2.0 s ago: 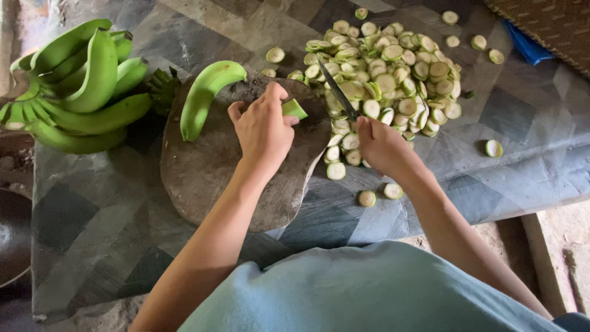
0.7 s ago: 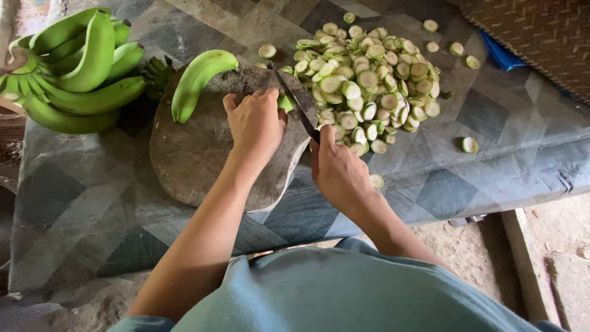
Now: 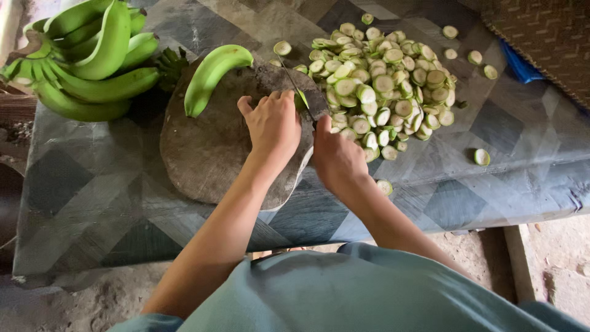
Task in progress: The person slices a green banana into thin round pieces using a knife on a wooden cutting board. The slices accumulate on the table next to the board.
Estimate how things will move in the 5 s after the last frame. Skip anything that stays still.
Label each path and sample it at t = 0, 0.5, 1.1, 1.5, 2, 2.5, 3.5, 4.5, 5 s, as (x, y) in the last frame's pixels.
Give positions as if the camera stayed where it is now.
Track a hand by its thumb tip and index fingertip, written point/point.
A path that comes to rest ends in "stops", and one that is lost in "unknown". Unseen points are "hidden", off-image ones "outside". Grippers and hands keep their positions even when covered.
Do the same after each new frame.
black-handled kitchen knife: (301, 97) (343, 76) (314, 97) (309, 103) (305, 102) (299, 99) (318, 100) (302, 106) (332, 84)
right hand: (317, 138)/(328, 134) (353, 108)/(365, 108) (328, 135)/(342, 135) (322, 139)/(337, 136) (321, 142)/(334, 133) (314, 131)/(325, 129) (330, 131)/(344, 132) (315, 138)/(328, 137) (343, 113)/(355, 115)

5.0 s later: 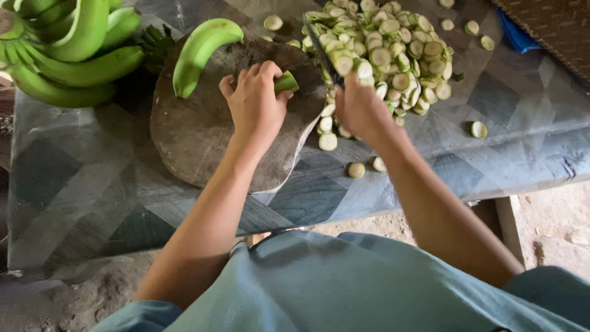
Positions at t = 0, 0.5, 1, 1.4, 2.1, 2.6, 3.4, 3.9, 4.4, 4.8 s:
black-handled kitchen knife: (324, 57) (297, 66) (294, 72) (296, 76) (310, 72) (291, 68) (294, 76) (293, 75) (289, 78) (349, 27)
left hand: (287, 90)/(280, 76) (285, 88)/(278, 76) (281, 86)/(276, 77) (276, 82)/(275, 82) (278, 88)/(276, 76) (281, 87)/(276, 76) (281, 84)/(276, 81) (279, 81)/(278, 79) (279, 86)/(277, 79) (282, 88)/(284, 73)
right hand: (337, 88)/(349, 90) (311, 100)/(324, 98) (312, 107)/(325, 103) (315, 114)/(329, 111) (322, 94)/(335, 93) (309, 103)/(320, 100) (312, 110)/(325, 109) (314, 113)/(329, 111) (314, 109)/(326, 105) (358, 49)/(367, 62)

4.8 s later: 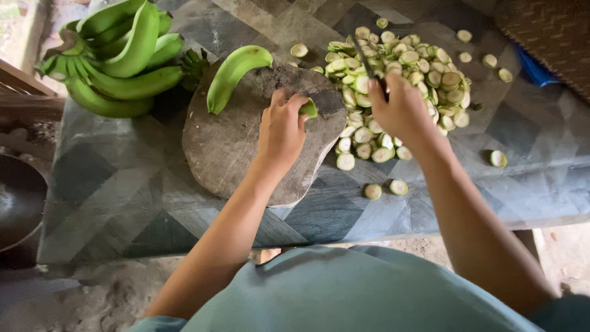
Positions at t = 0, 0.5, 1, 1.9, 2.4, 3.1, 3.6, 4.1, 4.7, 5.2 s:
black-handled kitchen knife: (367, 65) (345, 108) (333, 130) (329, 128) (318, 111) (328, 118) (326, 123) (325, 123) (312, 108) (348, 109)
left hand: (304, 116)/(306, 103) (309, 120)/(310, 93) (310, 119)/(305, 105) (303, 117)/(305, 117) (301, 118)/(309, 105) (307, 117)/(303, 111) (306, 117)/(302, 115) (304, 119)/(300, 116) (301, 120)/(303, 109) (306, 118)/(303, 109)
right hand: (374, 84)/(383, 95) (351, 134)/(362, 140) (344, 158)/(354, 162) (344, 154)/(348, 167) (331, 140)/(336, 152) (345, 145)/(348, 160) (343, 151)/(349, 170) (343, 153)/(348, 170) (322, 129)/(331, 143) (360, 123)/(365, 141)

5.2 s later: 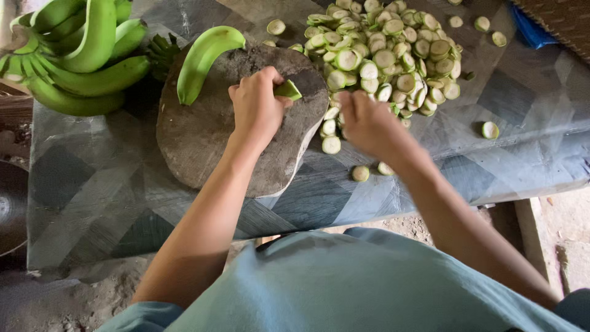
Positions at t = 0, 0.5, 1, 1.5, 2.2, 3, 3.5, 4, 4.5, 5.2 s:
black-handled kitchen knife: (330, 81) (301, 96) (301, 101) (291, 89) (299, 86) (301, 105) (300, 106) (292, 93) (324, 60) (291, 90)
cut green banana piece: (288, 90) (286, 89) (284, 91) (284, 90) (287, 92) (286, 95) (286, 96) (282, 94) (286, 99) (275, 87)
left hand: (288, 95)/(283, 85) (287, 96)/(280, 90) (283, 92)/(280, 94) (282, 97)/(279, 88) (284, 100)/(275, 89) (286, 101)/(277, 94) (284, 102)/(277, 93) (282, 101)/(277, 89) (288, 111)/(279, 92) (272, 93)/(267, 84)
right hand: (344, 96)/(351, 115) (313, 118)/(324, 133) (323, 131)/(334, 145) (305, 112)/(317, 128) (321, 115)/(329, 134) (315, 131)/(329, 145) (312, 133)/(328, 149) (307, 114)/(317, 131) (334, 100)/(342, 109) (304, 129)/(319, 123)

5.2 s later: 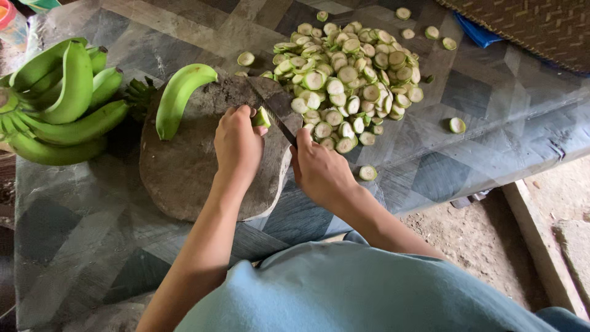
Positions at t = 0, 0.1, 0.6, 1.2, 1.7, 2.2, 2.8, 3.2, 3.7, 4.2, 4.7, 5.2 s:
black-handled kitchen knife: (276, 120) (275, 122) (274, 128) (286, 106) (268, 118) (268, 122) (290, 118) (278, 123) (272, 126) (271, 129) (273, 118) (296, 114)
left hand: (259, 124)/(252, 117) (260, 126)/(253, 119) (259, 126)/(255, 123) (261, 130)/(253, 115) (264, 126)/(253, 121) (260, 127)/(251, 126) (261, 129)/(253, 118) (265, 125)/(253, 125) (264, 127)/(254, 128) (260, 129)/(254, 129) (257, 133)/(251, 121) (261, 135)/(248, 110)
right hand: (293, 154)/(306, 147) (292, 156)/(303, 148) (302, 166)/(300, 148) (303, 143)/(311, 127) (292, 153)/(301, 137) (299, 162)/(303, 145) (301, 145)/(312, 130) (300, 155)/(311, 144) (301, 166)/(305, 142) (296, 163)/(299, 147) (293, 147)/(302, 132) (308, 131)/(321, 131)

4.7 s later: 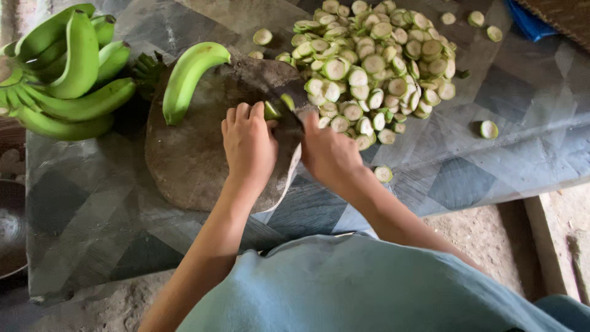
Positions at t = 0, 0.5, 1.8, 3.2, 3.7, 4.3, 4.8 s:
black-handled kitchen knife: (287, 108) (311, 106) (294, 126) (302, 115) (290, 124) (290, 125) (285, 116)
left hand: (270, 123)/(264, 109) (273, 125)/(262, 98) (275, 121)/(267, 121) stops
right hand: (306, 139)/(316, 124) (323, 124)/(337, 125) (302, 148)/(319, 144) (311, 134)/(326, 131) (298, 144)/(314, 143) (300, 146)/(317, 145) (298, 142)/(312, 135)

